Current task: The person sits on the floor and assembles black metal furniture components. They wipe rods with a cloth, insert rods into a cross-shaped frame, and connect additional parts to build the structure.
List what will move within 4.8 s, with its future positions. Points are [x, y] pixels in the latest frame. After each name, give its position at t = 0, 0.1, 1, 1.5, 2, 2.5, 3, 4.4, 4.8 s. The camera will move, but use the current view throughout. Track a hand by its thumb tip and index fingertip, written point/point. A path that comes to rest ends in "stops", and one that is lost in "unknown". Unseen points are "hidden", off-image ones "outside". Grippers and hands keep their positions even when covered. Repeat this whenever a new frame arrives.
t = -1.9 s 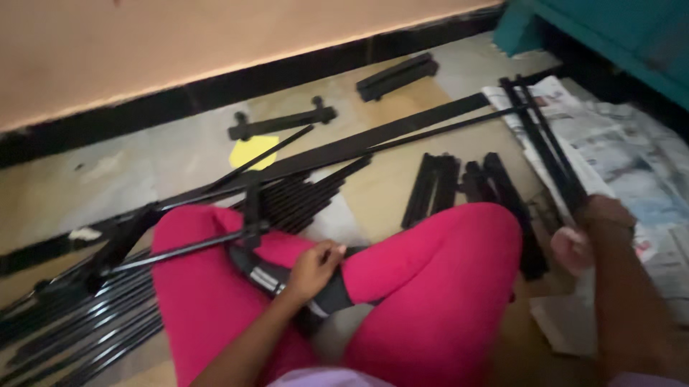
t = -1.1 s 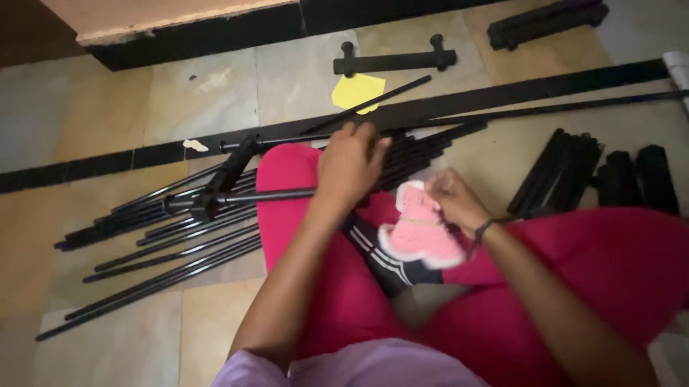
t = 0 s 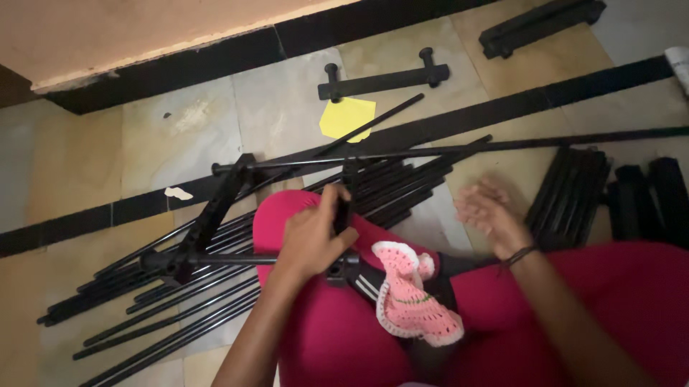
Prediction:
black rack frame with long rod: [344, 204] [344, 210] [336, 236] [340, 227] [345, 228] [352, 230] [355, 232] [356, 231] [348, 231]
left hand: [355, 234]/[342, 195] [349, 244]/[338, 207] [339, 176]/[347, 157] [334, 179]/[339, 172] [337, 179]/[341, 172] stops
right hand: [477, 194]/[480, 182] [487, 187]/[484, 178] [516, 176]/[510, 173] [513, 179]/[498, 174] [454, 201]/[455, 185] [408, 186]/[405, 163] [400, 187]/[416, 175] [399, 191]/[424, 182] [454, 193]/[460, 171]

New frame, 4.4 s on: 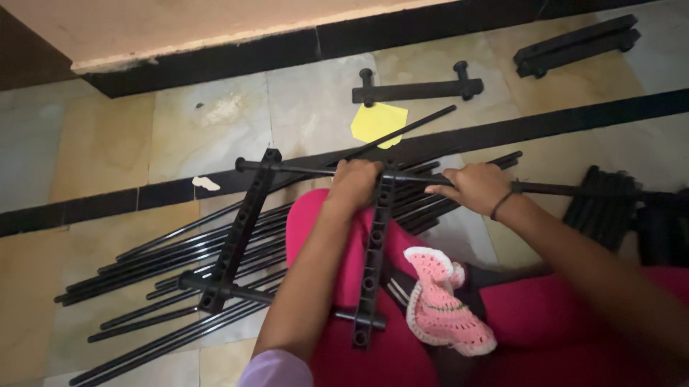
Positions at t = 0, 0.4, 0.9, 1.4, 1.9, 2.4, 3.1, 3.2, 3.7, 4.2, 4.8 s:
black rack frame with long rod: [379, 231] [375, 230] [370, 234] stops
left hand: [375, 182]/[378, 174] [371, 180]/[374, 171] [432, 176]/[445, 151] [468, 193]/[464, 187] [470, 201]/[460, 197] [477, 198]/[467, 185] [480, 210]/[456, 201] [478, 206]/[455, 198] [462, 203]/[460, 184] [466, 207]/[449, 198] [458, 202]/[452, 183]
right hand: [431, 193]/[455, 186] [488, 199]/[496, 178] [486, 196]/[502, 186] [485, 200]/[503, 182] [482, 203]/[514, 199] [504, 196]/[525, 193] [510, 214]/[519, 213] [509, 206]/[514, 203] [497, 195]/[504, 189] [486, 210]/[496, 204] [481, 184]/[499, 192]

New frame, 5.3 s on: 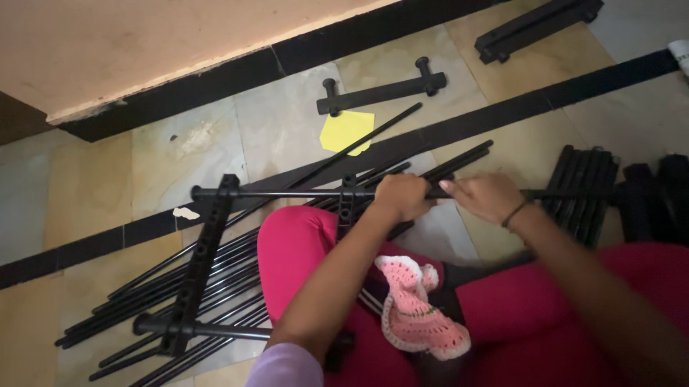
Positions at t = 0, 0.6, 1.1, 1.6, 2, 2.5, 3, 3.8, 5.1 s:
left hand: [439, 205]/[420, 199] [419, 191]/[419, 182] [434, 202]/[417, 195] [434, 200]/[421, 187] [436, 203]/[431, 190] [438, 204]/[429, 203] [440, 200]/[435, 188] [443, 208]/[436, 198] [439, 199]/[434, 177]
right hand: [448, 189]/[465, 198] [450, 191]/[464, 185] [456, 200]/[468, 193] [447, 198]/[449, 184] [447, 201]/[460, 192] [454, 208]/[458, 195] [449, 201]/[463, 184] [456, 195]/[467, 196] [464, 184]/[476, 183]

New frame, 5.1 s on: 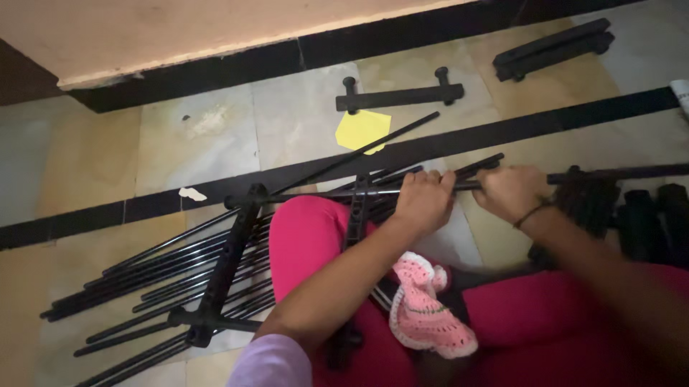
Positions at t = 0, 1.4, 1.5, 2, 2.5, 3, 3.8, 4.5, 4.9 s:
black rack frame with long rod: [354, 239] [359, 245] [362, 248] [353, 256] [347, 280] [346, 277] [348, 277] [339, 278] [345, 279]
left hand: [451, 201]/[448, 179] [410, 174]/[383, 171] [390, 176]/[362, 187] [378, 184]/[346, 201] [415, 169]/[393, 168] [464, 226]/[468, 209] [454, 226]/[452, 223] [455, 241]/[445, 236] [461, 232]/[459, 224]
right hand: [476, 189]/[488, 188] [472, 217]/[490, 201] [470, 218]/[489, 201] [462, 228]/[479, 212] [458, 232]/[475, 217] [468, 234]/[471, 223] [474, 232]/[482, 221] [466, 238]/[475, 236] [475, 235]/[487, 230]

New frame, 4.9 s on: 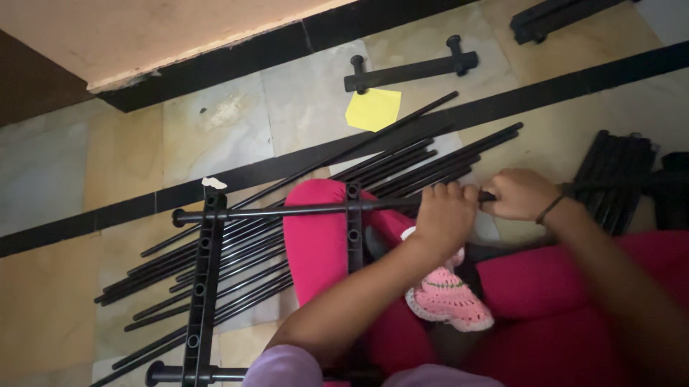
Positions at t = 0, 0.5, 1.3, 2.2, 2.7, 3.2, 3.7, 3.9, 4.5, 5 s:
left hand: [466, 204]/[464, 196] [462, 204]/[453, 203] [462, 203]/[456, 201] [457, 206]/[453, 197] [462, 217]/[450, 210] [456, 197]/[453, 189] [462, 212]/[452, 208] [455, 210]/[448, 208] [454, 207]/[451, 199] [457, 212]/[446, 209]
right hand: [481, 207]/[494, 201] [481, 202]/[490, 196] [488, 219]/[501, 218] [488, 220]/[491, 216] [474, 220]/[474, 200] [483, 200]/[492, 190] [477, 210]/[485, 195] [476, 212]/[481, 196] [472, 207]/[484, 199] [472, 215]/[479, 211]

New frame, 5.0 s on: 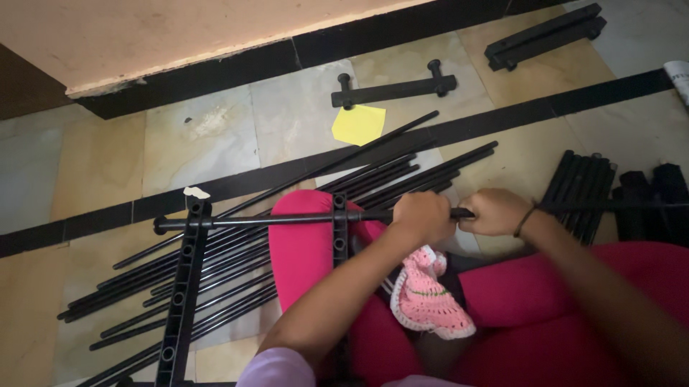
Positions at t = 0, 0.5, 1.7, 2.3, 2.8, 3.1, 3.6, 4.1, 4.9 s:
right hand: [462, 226]/[468, 222] [459, 218]/[456, 204] [457, 222]/[454, 206] [456, 221]/[466, 217] [462, 222]/[458, 203] [455, 221]/[459, 212] [458, 223]/[460, 205] [466, 222]/[477, 214] [457, 229]/[457, 215]

